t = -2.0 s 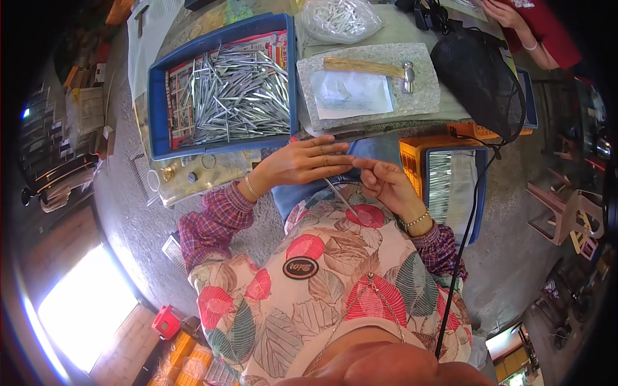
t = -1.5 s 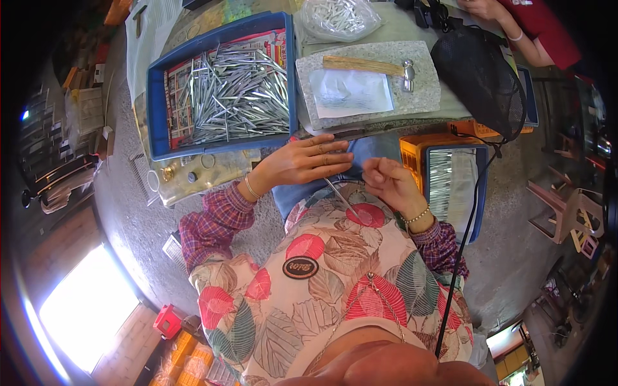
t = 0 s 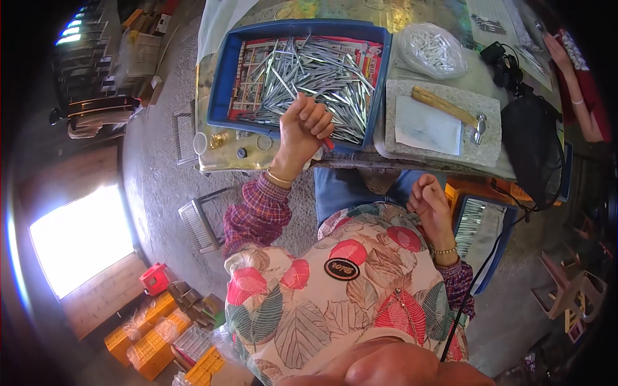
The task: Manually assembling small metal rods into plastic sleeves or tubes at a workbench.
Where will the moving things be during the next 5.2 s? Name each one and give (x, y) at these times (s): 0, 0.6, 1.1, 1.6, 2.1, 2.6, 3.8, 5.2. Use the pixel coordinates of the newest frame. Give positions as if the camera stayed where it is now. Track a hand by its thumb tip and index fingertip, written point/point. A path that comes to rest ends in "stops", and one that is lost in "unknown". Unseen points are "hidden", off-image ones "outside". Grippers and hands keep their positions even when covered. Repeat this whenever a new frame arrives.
red-handled metal file: (300, 106) (303, 106) (357, 120) (319, 85) (427, 168) (444, 38) (410, 160) (411, 172)
slim metal rod: hidden hidden hidden (328, 107) (413, 175) (423, 181) (438, 174) (440, 176)
small white plastic sleeve: hidden hidden hidden hidden hidden hidden (416, 167) (430, 174)
left hand: (300, 93)/(302, 118) (304, 93)/(304, 119) (350, 126)/(353, 118) (333, 114)/(334, 107) (418, 185)/(422, 173) (438, 47)/(442, 40) (408, 170)/(416, 163) (411, 174)/(425, 168)
right hand: (426, 188)/(423, 186) (412, 196)/(411, 199) (408, 195)/(406, 195) (407, 189)/(409, 185) (414, 182)/(403, 173) (427, 185)/(415, 175) (440, 180)/(435, 167) (436, 182)/(434, 175)

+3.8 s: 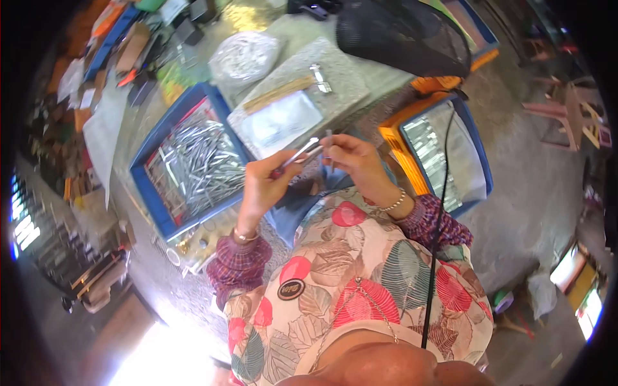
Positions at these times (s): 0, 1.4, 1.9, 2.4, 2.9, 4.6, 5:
red-handled metal file: (293, 159) (300, 168) (302, 167) (305, 167) (321, 165) (245, 141) (248, 130)
slim metal rod: (327, 147) (329, 146) (331, 143) (333, 144) (337, 146) (294, 124) (293, 127)
small white plastic sleeve: (302, 160) (319, 154) (322, 150) (324, 149) hidden hidden (283, 131)
left hand: (298, 168)/(299, 157) (304, 168)/(306, 156) (305, 168)/(308, 154) (309, 166)/(311, 153) (319, 166)/(323, 155) (252, 124)/(263, 144) (254, 115)/(267, 136)
right hand: (331, 150)/(322, 143) (331, 154)/(325, 150) (332, 152)/(327, 144) (332, 152)/(326, 142) (335, 152)/(330, 143) (299, 131)/(289, 128) (306, 127)/(297, 122)

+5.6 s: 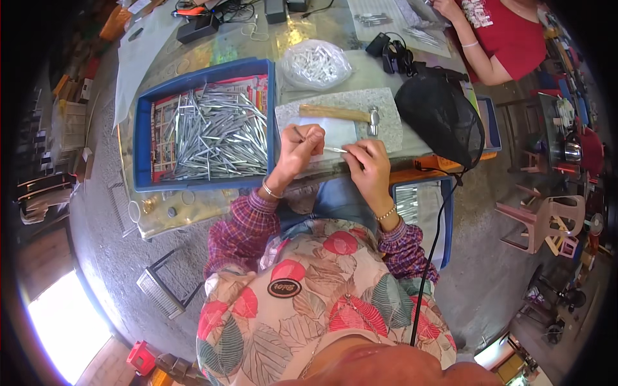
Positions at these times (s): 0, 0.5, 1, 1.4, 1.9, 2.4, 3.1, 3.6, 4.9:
red-handled metal file: (305, 139) (322, 130) (276, 130) (288, 135) (280, 128) (286, 128) (305, 127) (298, 108) (299, 74)
slim metal rod: (342, 152) (346, 158) (361, 157) (377, 216) (412, 232) (398, 215) hidden hidden hidden
small white plastic sleeve: (331, 150) (337, 153) (342, 157) (364, 219) hidden hidden hidden hidden hidden
left hand: (321, 132)/(316, 151) (338, 125)/(334, 151) (277, 108)/(279, 137) (279, 110)/(281, 138) (277, 105)/(277, 134) (285, 103)/(281, 134) (305, 111)/(303, 133) (296, 126)/(297, 120) (295, 81)/(297, 76)
right hand: (348, 158)/(348, 151) (344, 159)/(349, 155) (386, 156)/(384, 153) (393, 210)/(391, 207) (419, 227)/(418, 227) (403, 213)/(403, 211) (426, 216)/(427, 210) (427, 125)/(417, 121) (381, 85)/(369, 72)

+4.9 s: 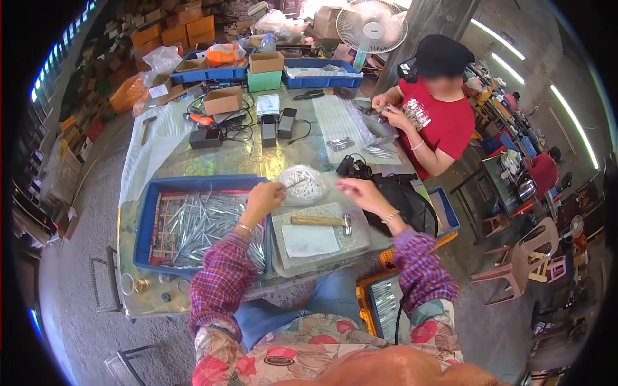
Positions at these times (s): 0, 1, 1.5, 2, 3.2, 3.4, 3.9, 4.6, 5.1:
red-handled metal file: (285, 189) (249, 235) (247, 245) (242, 237) (291, 258) (294, 257) (290, 221) (301, 184) (293, 174)
left hand: (282, 195)/(283, 191) (247, 241)/(246, 232) (237, 251)/(245, 244) (239, 239)/(239, 237) (300, 281)/(303, 277) (301, 280)/(303, 275) (292, 244)/(294, 243) (295, 188)/(298, 186) (292, 185)/(294, 181)
right hand: (347, 192)/(338, 184) (344, 309)/(339, 307) (318, 303)/(310, 304) (315, 301)/(308, 301) (307, 292)/(299, 292) (307, 290)/(299, 290) (313, 292)/(306, 290) (299, 307)/(292, 307) (302, 302)/(294, 300)

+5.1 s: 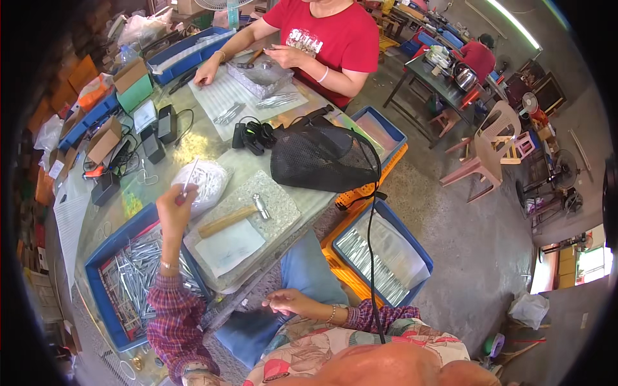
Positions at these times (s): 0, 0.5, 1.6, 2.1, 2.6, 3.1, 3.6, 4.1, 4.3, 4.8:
red-handled metal file: (187, 181) (241, 285) (253, 287) (259, 280) (278, 285) (286, 291) (284, 289) (292, 295) (282, 283) (241, 267)
slim metal rod: (273, 300) (274, 281) (283, 288) (297, 274) (293, 275) (293, 273) (293, 273) (295, 273) (292, 281) (273, 282)
small white plastic sleeve: hidden (263, 298) (272, 290) (280, 286) (288, 283) (291, 276) (290, 277) (281, 277) (277, 277) (266, 276)
left hand: (191, 194)/(191, 188) (249, 303)/(249, 299) (277, 298)/(274, 288) (276, 291)/(274, 284) (281, 293)/(278, 284) (283, 294)/(282, 284) (282, 294)/(281, 285) (286, 297)/(284, 288) (285, 293)/(279, 279) (255, 278)/(255, 275)
right hand: (271, 305)/(263, 305) (276, 286)/(268, 289) (286, 292)/(285, 295) (299, 273)/(291, 273) (296, 277)/(289, 269) (297, 280)/(291, 270) (295, 279)/(290, 269) (296, 278)/(291, 271) (296, 275)/(286, 272) (282, 287)/(273, 279)

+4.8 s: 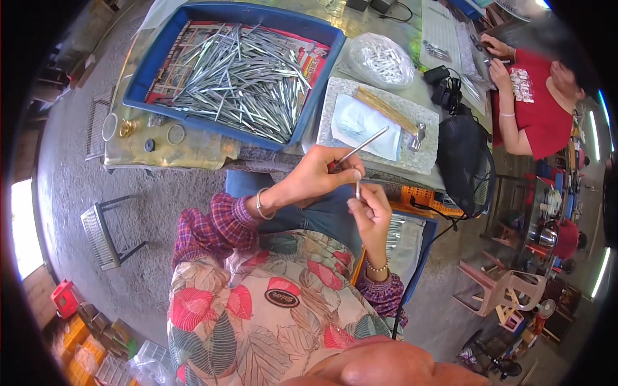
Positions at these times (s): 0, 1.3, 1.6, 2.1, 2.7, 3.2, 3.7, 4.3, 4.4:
red-handled metal file: (355, 151) (361, 94) (368, 110) (395, 136) (323, 102) (330, 99) (333, 101) (360, 86) (362, 82)
slim metal rod: (358, 190) (377, 147) (379, 151) (390, 164) (371, 200) (388, 254) (383, 243) hidden hidden
small white plastic sleeve: (358, 179) (364, 138) (370, 145) (366, 170) (361, 200) hidden hidden hidden hidden
left hand: (357, 173)/(356, 170) (379, 97)/(359, 122) (390, 115)/(373, 135) (409, 143)/(394, 157) (343, 96)/(323, 121) (348, 101)/(327, 122) (352, 102)/(331, 120) (372, 107)/(356, 129) (374, 102)/(357, 124)
right hand: (353, 201)/(354, 186) (380, 151)/(383, 144) (378, 153)/(383, 147) (382, 157)/(386, 158) (385, 201)/(385, 196) (397, 249)/(393, 248) (390, 243)/(389, 240) (384, 231)/(383, 228) (378, 229)/(376, 226)

